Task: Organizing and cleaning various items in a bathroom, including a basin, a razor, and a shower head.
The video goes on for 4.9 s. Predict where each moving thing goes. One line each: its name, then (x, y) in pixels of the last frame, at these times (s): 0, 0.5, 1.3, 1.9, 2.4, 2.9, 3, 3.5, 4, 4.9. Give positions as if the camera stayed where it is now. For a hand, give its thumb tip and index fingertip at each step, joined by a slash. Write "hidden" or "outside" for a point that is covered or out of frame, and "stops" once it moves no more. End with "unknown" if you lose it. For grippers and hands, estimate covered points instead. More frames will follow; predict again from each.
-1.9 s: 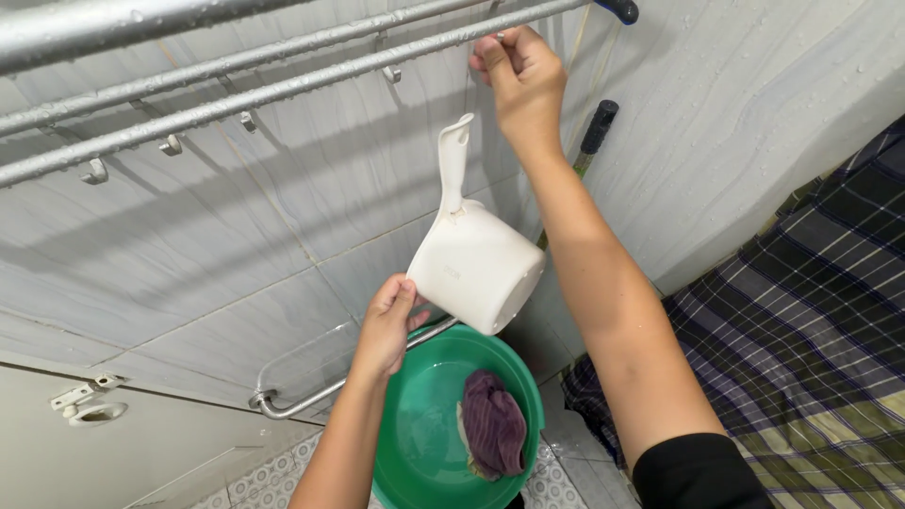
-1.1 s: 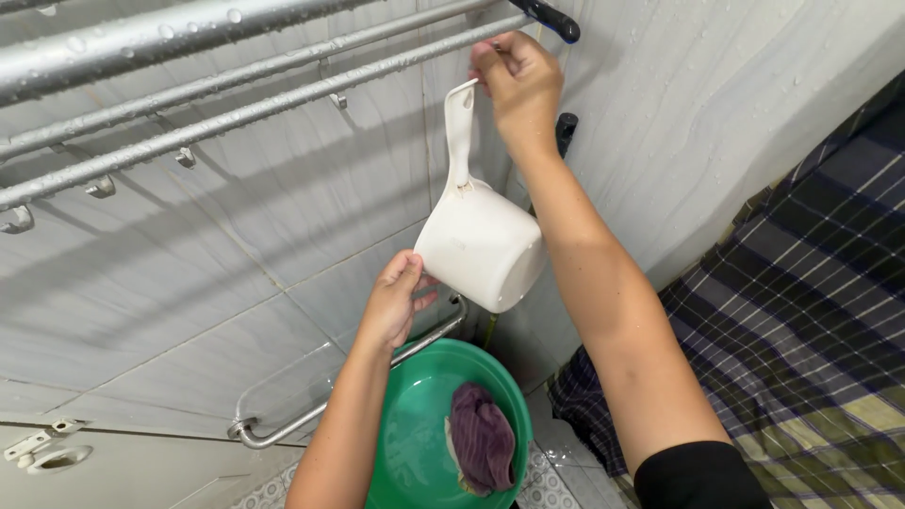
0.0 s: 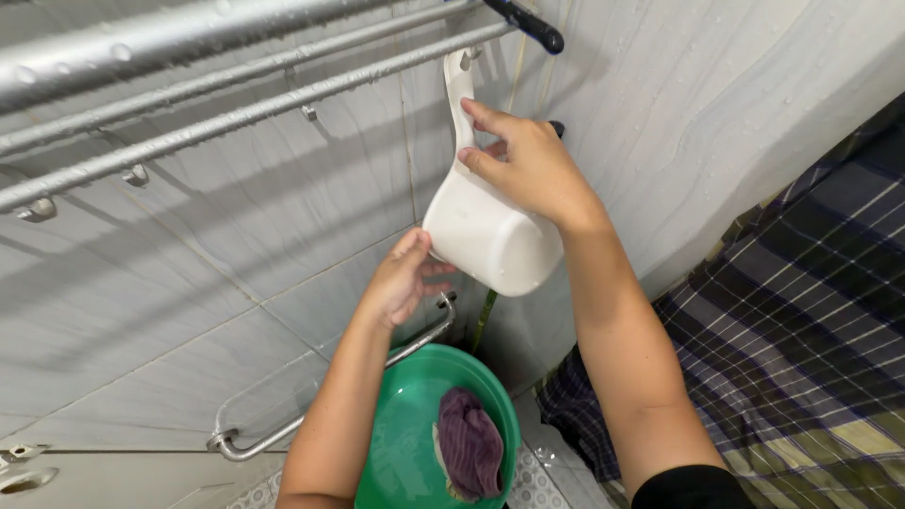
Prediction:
white plastic water dipper: (488, 223) (454, 190) (444, 186) hidden hidden hidden hidden hidden hidden hidden
left hand: (425, 232)/(443, 234) (408, 244)/(406, 231) (477, 487)/(483, 490) outside outside outside outside outside unknown
right hand: (462, 156)/(466, 101) (476, 244)/(496, 201) (506, 481)/(516, 448) outside outside outside outside outside unknown

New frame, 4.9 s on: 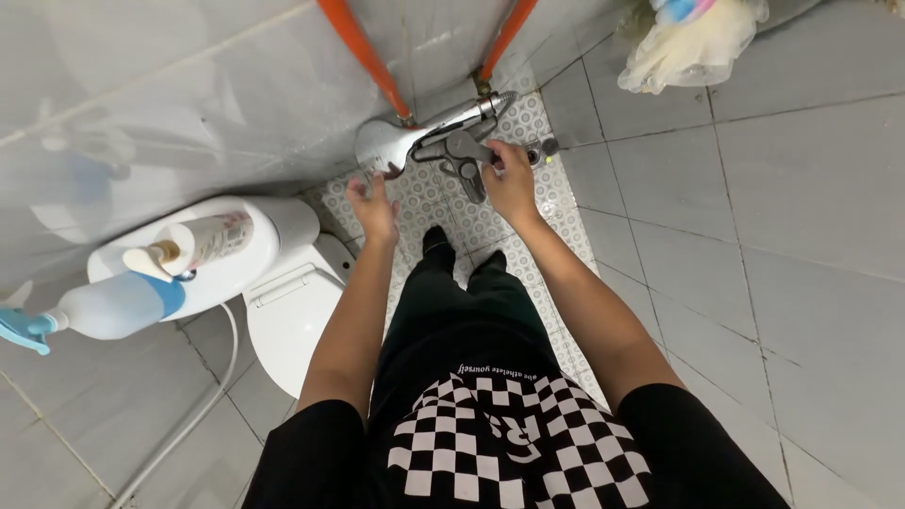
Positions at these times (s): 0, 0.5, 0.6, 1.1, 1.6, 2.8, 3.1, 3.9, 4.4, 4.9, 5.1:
chrome handheld shower head with hose: (385, 146) (382, 147) (386, 144) (495, 131) (593, 153) (493, 169) (483, 172) (481, 194) (477, 211) (534, 152) (519, 174)
left hand: (380, 172)/(366, 174) (376, 162)/(373, 160) (378, 161)/(373, 155) (464, 132)/(472, 105) (492, 177)/(499, 177) (460, 226)/(448, 210) (457, 235)/(446, 227) (462, 250)/(454, 244) (461, 247)/(447, 246) (502, 179)/(500, 177) (485, 194)/(483, 204)
right hand: (486, 166)/(489, 143) (459, 157)/(457, 123) (454, 155)/(449, 116) (523, 172)/(537, 168) (547, 197)/(549, 194) (466, 187)/(458, 187) (470, 181)/(460, 181) (462, 186)/(467, 175) (475, 180)/(472, 181) (520, 173)/(506, 173) (490, 183)/(485, 191)

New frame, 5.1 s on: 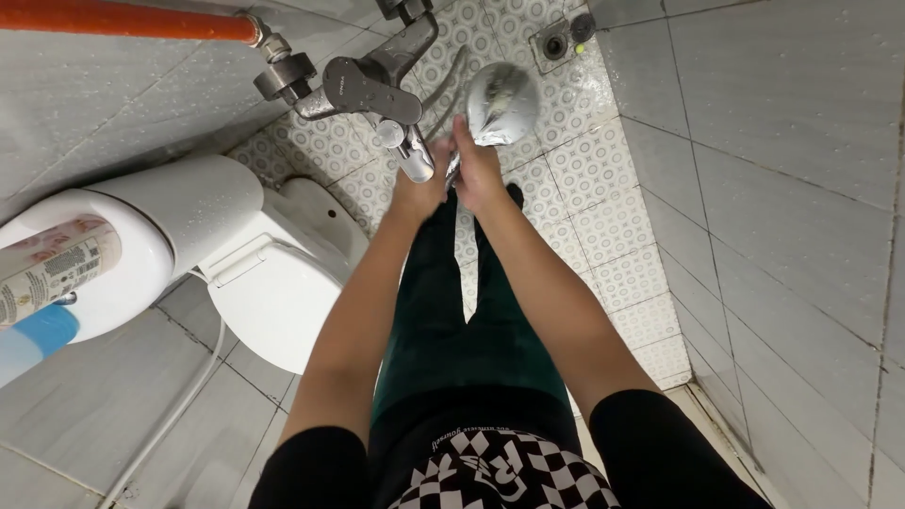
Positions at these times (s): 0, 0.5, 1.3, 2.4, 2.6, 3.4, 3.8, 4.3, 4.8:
chrome handheld shower head with hose: (502, 103) (456, 137) (440, 152) (431, 146) (413, 156) (530, 83) (532, 70) (518, 109) (457, 91)
left hand: (447, 145)/(451, 155) (437, 212)/(425, 185) (425, 233)/(416, 213) (399, 168)/(422, 190) (392, 169)/(415, 196) (454, 152)/(454, 110) (429, 185)/(423, 177) (454, 154)/(446, 131) (422, 203)/(427, 205)
right hand: (458, 122)/(454, 133) (482, 119)/(492, 122) (432, 117)/(434, 113) (422, 135)/(426, 118) (404, 149)/(407, 116) (449, 131)/(439, 106) (481, 94)/(468, 94) (453, 119)/(449, 136) (477, 91)/(465, 110)

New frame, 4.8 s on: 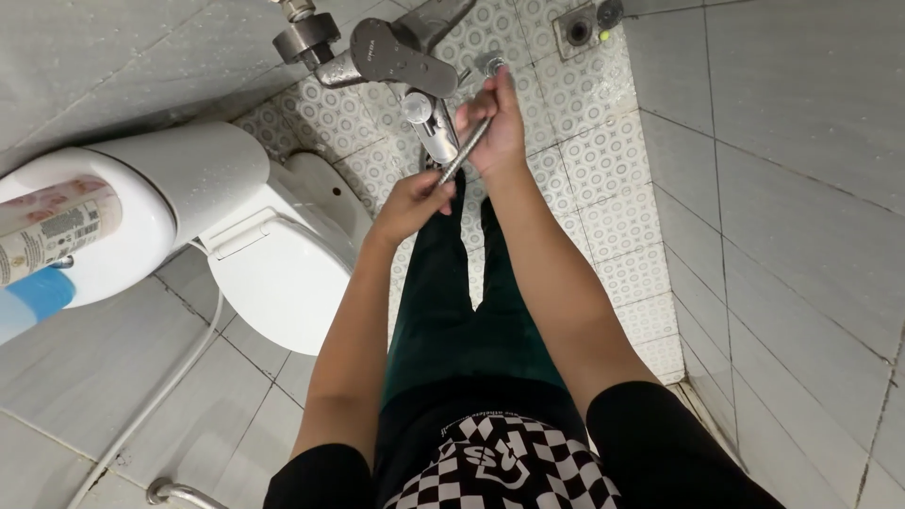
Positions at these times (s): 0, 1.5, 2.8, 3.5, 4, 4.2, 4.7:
chrome handheld shower head with hose: (488, 68) (489, 81) (466, 160) (448, 193) (463, 205) (460, 184) (470, 186)
left hand: (442, 184)/(446, 186) (462, 142)/(464, 145) (444, 184)/(450, 187) (409, 229)/(429, 217) (411, 204)/(431, 192) (430, 176)/(446, 164) (426, 204)/(444, 190)
right hand: (508, 69)/(494, 88) (477, 69)/(464, 106) (490, 142)/(490, 124) (419, 132)/(424, 110) (462, 182)/(449, 157) (471, 183)/(464, 139) (410, 147)/(414, 137)

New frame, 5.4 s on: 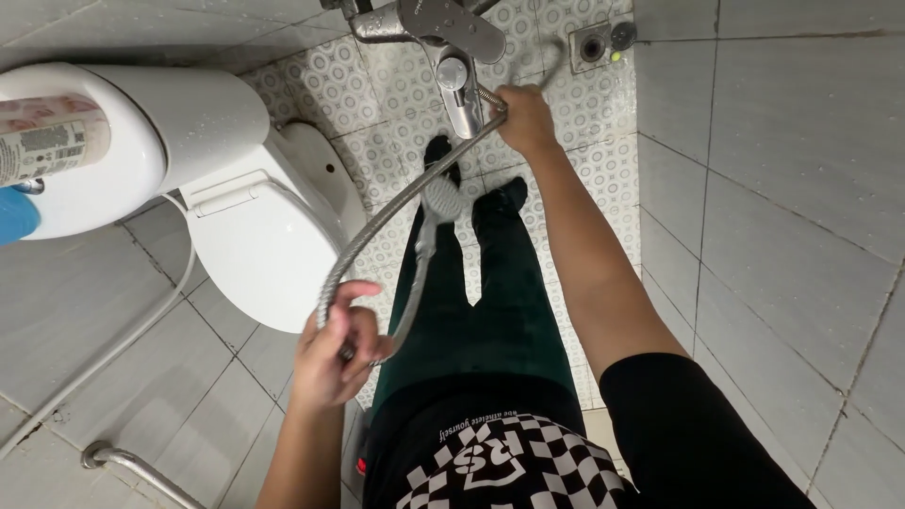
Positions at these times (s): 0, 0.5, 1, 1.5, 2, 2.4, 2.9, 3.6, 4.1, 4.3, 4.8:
chrome handheld shower head with hose: (443, 201) (435, 209) (527, 72) (463, 135) (479, 130) (519, 79) (405, 219) (565, 28) (470, 114) (401, 220) (495, 184)
left hand: (327, 309)/(370, 291) (409, 176)/(423, 168) (429, 138)/(432, 144) (414, 153)/(426, 160) (460, 130)/(455, 130) (445, 152)/(447, 166) (439, 168)/(454, 176) (496, 85)/(502, 93) (435, 156)/(447, 164) (442, 176)/(457, 183) (428, 207)/(446, 214)
right hand: (495, 109)/(495, 103) (459, 169)/(442, 138) (491, 146)/(514, 101) (442, 101)/(440, 95) (509, 98)/(525, 77) (481, 90)/(471, 79) (459, 102)/(454, 117) (526, 112)/(521, 100) (500, 101)/(500, 87) (522, 116)/(533, 78) (485, 121)/(491, 48)

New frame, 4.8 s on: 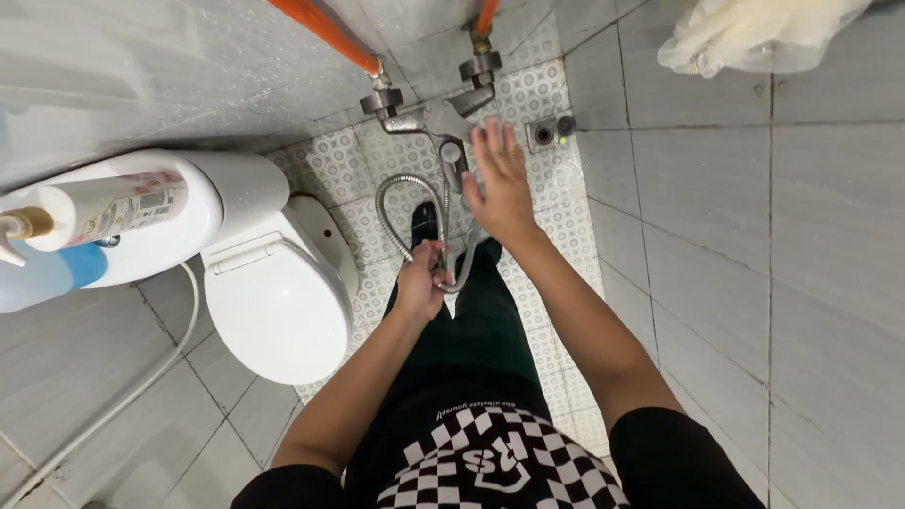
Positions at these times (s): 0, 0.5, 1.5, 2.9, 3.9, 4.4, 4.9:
chrome handheld shower head with hose: (475, 226) (490, 250) (636, 181) outside hidden outside (894, 271)
left hand: (426, 245)/(439, 250) (454, 287)/(471, 288) (479, 277)/(506, 284) (773, 451)/(792, 349) unknown
right hand: (468, 180)/(470, 136) (516, 251)/(501, 259) (622, 271)/(648, 248) (760, 428)/(761, 320) unknown

